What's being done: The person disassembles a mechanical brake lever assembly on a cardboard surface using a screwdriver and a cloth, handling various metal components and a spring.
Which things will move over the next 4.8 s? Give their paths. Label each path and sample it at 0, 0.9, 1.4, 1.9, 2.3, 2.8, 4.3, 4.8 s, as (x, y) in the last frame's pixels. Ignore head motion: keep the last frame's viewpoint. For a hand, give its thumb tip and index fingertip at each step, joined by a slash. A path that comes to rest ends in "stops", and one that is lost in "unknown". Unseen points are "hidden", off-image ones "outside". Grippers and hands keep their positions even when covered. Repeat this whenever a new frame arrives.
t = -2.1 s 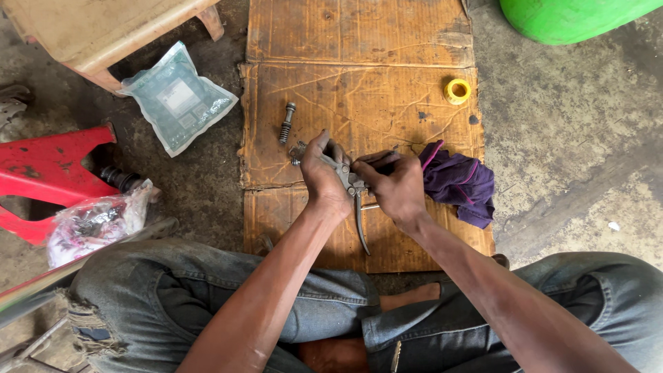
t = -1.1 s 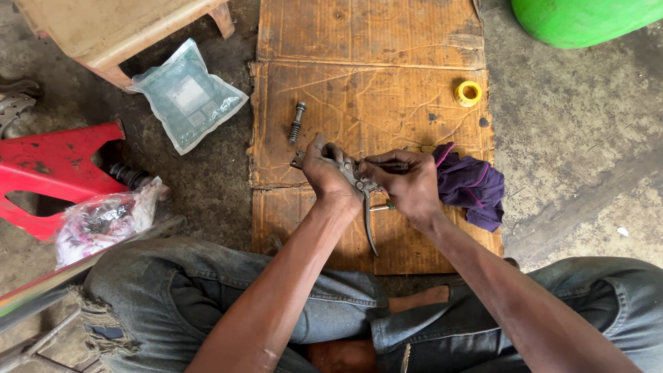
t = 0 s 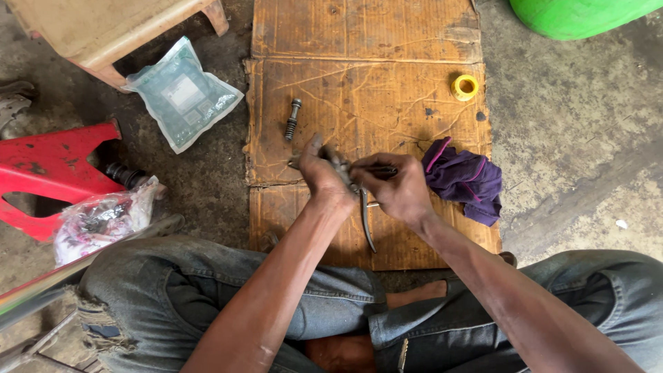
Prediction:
dark blue-backed sandpaper piece: (375, 170) (376, 164) (379, 164) (376, 166) (374, 169) (371, 171) (371, 173) (365, 180)
left hand: (316, 136)/(326, 159) (320, 126)/(331, 148) (323, 129)/(333, 155) (321, 126)/(326, 148) (336, 132)/(336, 152) (338, 137)/(336, 146) (330, 134)/(330, 152) (346, 137)/(339, 152)
right hand: (357, 175)/(355, 167) (359, 171)/(356, 164) (363, 169)/(359, 161) (357, 174)/(357, 166) (359, 176)/(357, 171) (360, 175)/(354, 173) (353, 181)/(353, 174) (353, 183)/(357, 191)

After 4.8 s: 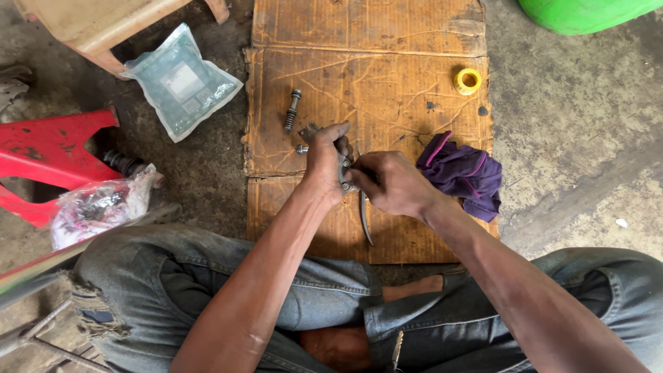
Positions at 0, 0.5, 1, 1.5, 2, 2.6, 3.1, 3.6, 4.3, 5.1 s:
purple cloth: (462, 174) (462, 174) (462, 174) (462, 174) (462, 174) (462, 174) (462, 174) (469, 172) (383, 187) (430, 166)
dark blue-backed sandpaper piece: (364, 171) (365, 170) (365, 166) (362, 168) (365, 169) (366, 169) (368, 168) hidden hidden (371, 156)
left hand: (345, 127)/(338, 142) (345, 125)/(336, 143) (341, 117)/(338, 141) (329, 119)/(335, 147) (336, 119)/(336, 146) (335, 118)/(334, 139) (343, 116)/(338, 134) (322, 114)/(328, 124) (343, 129)/(350, 142) (323, 112)/(331, 136)
right hand: (352, 174)/(356, 182) (351, 177)/(360, 187) (352, 170)/(360, 178) (351, 170)/(358, 178) (351, 174)/(360, 181) (350, 171)/(358, 177) (349, 173)/(353, 177) (430, 167)/(434, 170) (365, 153)/(364, 146) (357, 161)/(354, 152)

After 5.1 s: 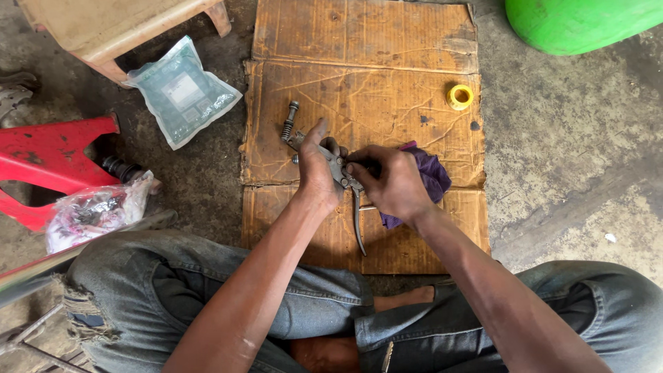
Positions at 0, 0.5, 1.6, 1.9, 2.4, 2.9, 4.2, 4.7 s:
dark blue-backed sandpaper piece: (367, 166) (361, 172) (362, 173) (362, 178) (360, 179) (362, 176) (365, 173) (393, 143)
left hand: (321, 122)/(328, 146) (306, 129)/(324, 155) (316, 133)/(329, 155) (322, 131)/(329, 157) (323, 131)/(330, 159) (322, 126)/(329, 154) (310, 120)/(332, 141) (322, 120)/(341, 145)
right hand: (353, 170)/(351, 162) (354, 178)/(352, 170) (358, 175)/(353, 169) (361, 185)/(348, 173) (358, 178)/(347, 177) (358, 178)/(347, 176) (357, 174)/(352, 170) (386, 141)/(382, 141)

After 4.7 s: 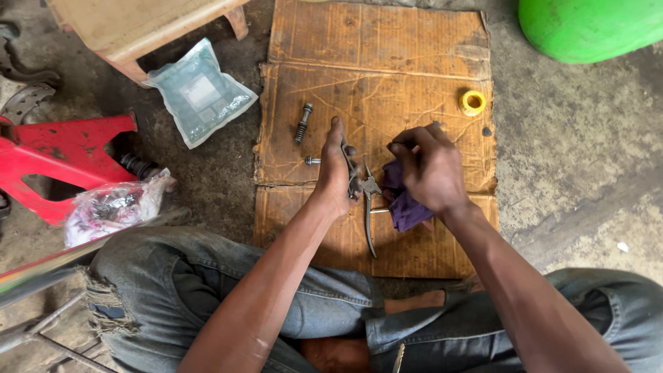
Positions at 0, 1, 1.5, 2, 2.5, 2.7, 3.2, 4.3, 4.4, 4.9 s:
grey metal brake cylinder housing: (349, 170) (369, 186) (369, 185) (372, 187) (369, 186) (367, 187) (370, 174) (372, 182) stops
dark blue-backed sandpaper piece: (406, 148) (387, 166) (391, 162) hidden hidden hidden hidden (396, 156) (396, 156) (392, 160)
left hand: (336, 124)/(354, 149) (372, 156)/(381, 168) (369, 158)/(381, 165) (372, 151)/(386, 165) (371, 143)/(383, 163) (374, 143)/(380, 165) (367, 140)/(383, 155) (373, 139)/(387, 169) (373, 142)/(388, 166) (377, 153)/(386, 173)
right hand: (399, 146)/(395, 146) (400, 165)/(385, 148) (417, 158)/(386, 144) (422, 159)/(388, 163) (404, 159)/(387, 154) (400, 162)/(381, 155) (420, 146)/(399, 144) (383, 149)/(391, 160) (383, 150)/(387, 160) (389, 159)/(384, 160)

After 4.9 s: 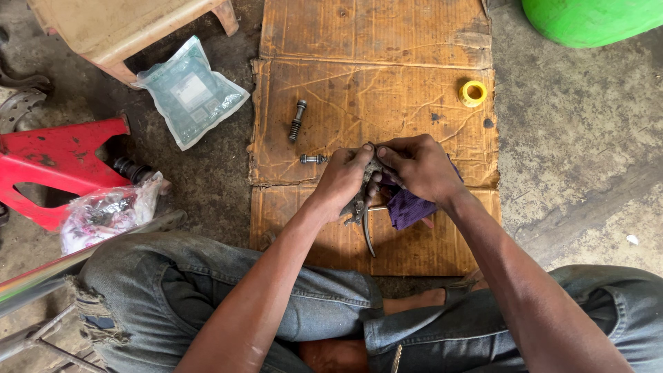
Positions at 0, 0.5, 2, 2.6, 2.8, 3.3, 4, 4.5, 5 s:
grey metal brake cylinder housing: (366, 178) (363, 181) (353, 173) (352, 177) (352, 174) (366, 183) (365, 183) (365, 175) (367, 172)
dark blue-backed sandpaper piece: (385, 155) (388, 155) (377, 158) (373, 165) (381, 159) (378, 175) (380, 162) (380, 159) (382, 164)
left hand: (369, 148)/(380, 169) (371, 145)/(376, 164) (366, 164)/(366, 165) (360, 154)/(354, 153) (365, 157)/(362, 157) (372, 137)/(381, 167) (380, 167)/(375, 188) (373, 176)/(367, 183) (373, 183)/(374, 179)
right hand: (382, 155)/(378, 155) (378, 161)/(378, 146) (391, 154)/(379, 149) (383, 176)/(372, 143) (388, 171)/(379, 141) (379, 162)/(383, 139) (383, 156)/(385, 133) (382, 158)/(371, 144) (376, 157)/(375, 147)

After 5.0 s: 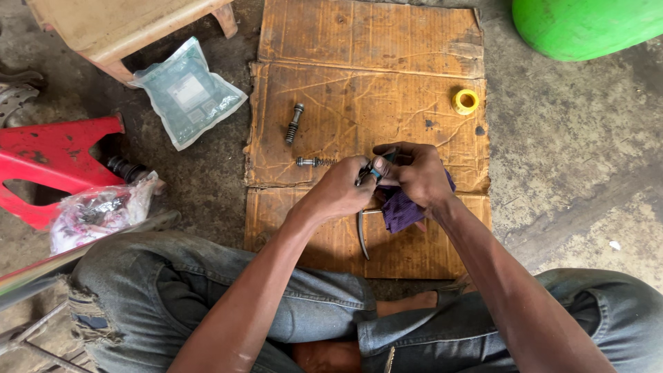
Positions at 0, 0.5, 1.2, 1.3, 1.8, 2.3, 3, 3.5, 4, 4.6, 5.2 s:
dark blue-backed sandpaper piece: (380, 168) (373, 166) (382, 163) (380, 156) (380, 158) (376, 165) (375, 149) (371, 153) (377, 174) (366, 184) (380, 165)
left hand: (370, 186)/(371, 183) (382, 195)/(377, 189) (368, 174)/(372, 177) (371, 177)/(376, 175) (369, 178)/(371, 181) (371, 168)/(367, 183) (363, 183)/(369, 183) (361, 181)/(366, 185) (363, 177)/(357, 184) (351, 167)/(358, 169) (377, 179)/(380, 171)
right hand: (374, 161)/(374, 152) (373, 161)/(373, 160) (377, 156)/(374, 147) (379, 151)/(373, 153) (381, 153)/(377, 146) (374, 162)/(372, 147) (381, 153)/(374, 148) (375, 151)/(371, 144) (373, 170)/(374, 138) (359, 180)/(359, 145) (401, 158)/(377, 150)

